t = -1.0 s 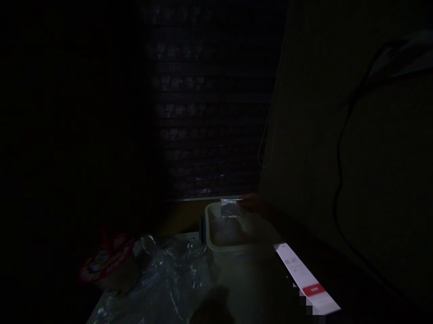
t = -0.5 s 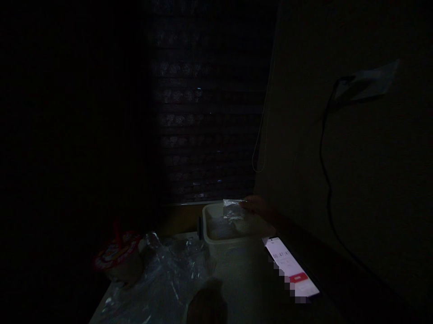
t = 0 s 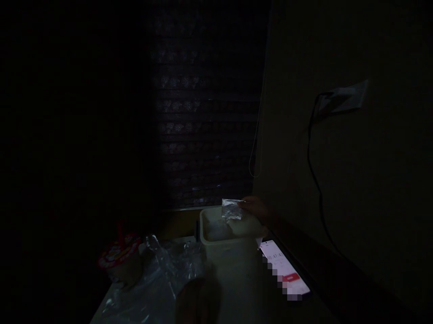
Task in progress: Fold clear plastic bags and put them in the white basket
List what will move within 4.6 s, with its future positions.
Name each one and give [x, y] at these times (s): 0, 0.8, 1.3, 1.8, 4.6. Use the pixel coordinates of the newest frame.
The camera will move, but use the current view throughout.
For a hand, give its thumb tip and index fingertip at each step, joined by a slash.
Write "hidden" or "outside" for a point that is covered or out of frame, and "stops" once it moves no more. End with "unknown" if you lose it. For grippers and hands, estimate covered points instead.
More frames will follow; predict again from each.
small folded clear plastic bag: [231, 210] [218, 221] [216, 223] [215, 225] [218, 213]
left hand: [208, 288]/[206, 273] [204, 222]/[208, 220] [204, 223]/[209, 220] [204, 223]/[210, 219] [198, 214]/[194, 210]
right hand: [237, 202]/[242, 207] [221, 217]/[226, 221] [219, 220]/[218, 216] [224, 241]/[216, 236] [227, 222]/[222, 211]

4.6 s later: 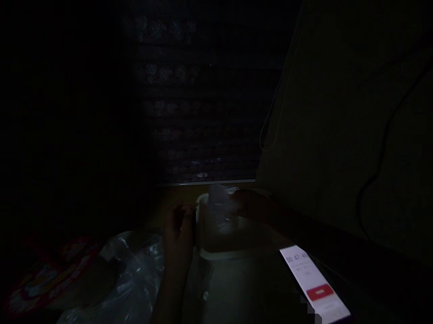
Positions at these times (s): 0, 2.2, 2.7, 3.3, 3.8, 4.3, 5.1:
small folded clear plastic bag: [221, 202] [221, 210] [221, 215] stops
left hand: [190, 210]/[185, 202] [209, 214]/[218, 216] [205, 215]/[212, 216] [211, 211]/[211, 216] [212, 212]/[216, 212] [194, 209]/[194, 207] outside/[193, 323]

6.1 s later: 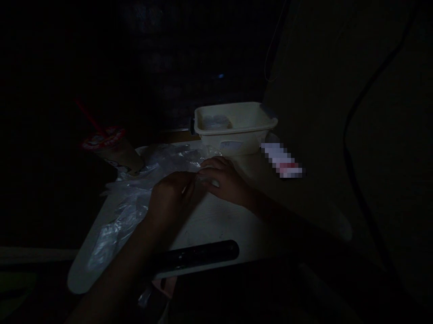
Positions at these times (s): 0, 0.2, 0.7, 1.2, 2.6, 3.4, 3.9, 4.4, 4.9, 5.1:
loose clear plastic bag: [203, 174] [205, 176] [201, 176] [202, 180] [216, 190] [198, 176] [160, 181] [189, 184] [202, 192] [202, 190]
left hand: [193, 182]/[197, 178] [191, 186]/[197, 180] [201, 189]/[206, 185] [194, 187]/[199, 186] [193, 192]/[197, 191] [162, 171]/[164, 168] [116, 171]/[122, 165] [179, 163]/[181, 158] [182, 163]/[185, 158] [179, 162]/[181, 160]
right hand: [204, 185]/[197, 174] [205, 183]/[198, 170] [209, 182]/[208, 185] [214, 186]/[214, 189] [238, 168]/[239, 172] [230, 181]/[222, 167] [197, 166]/[188, 151] [202, 184]/[195, 168] [208, 205]/[194, 172] [216, 182]/[209, 181]

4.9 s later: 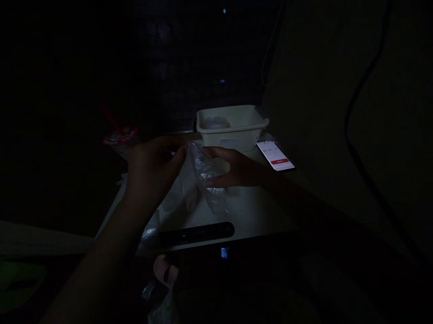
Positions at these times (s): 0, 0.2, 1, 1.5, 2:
loose clear plastic bag: [202, 175] [201, 174] [198, 173] [200, 171] [227, 139]
left hand: [186, 150]/[188, 147] [184, 149]/[185, 148] [189, 157]/[190, 158] [180, 157]/[179, 161] [189, 133]/[191, 132]
right hand: [206, 185]/[195, 159] [214, 169]/[208, 168] [208, 179]/[204, 176] [224, 162]/[222, 164] [271, 121]/[263, 124]

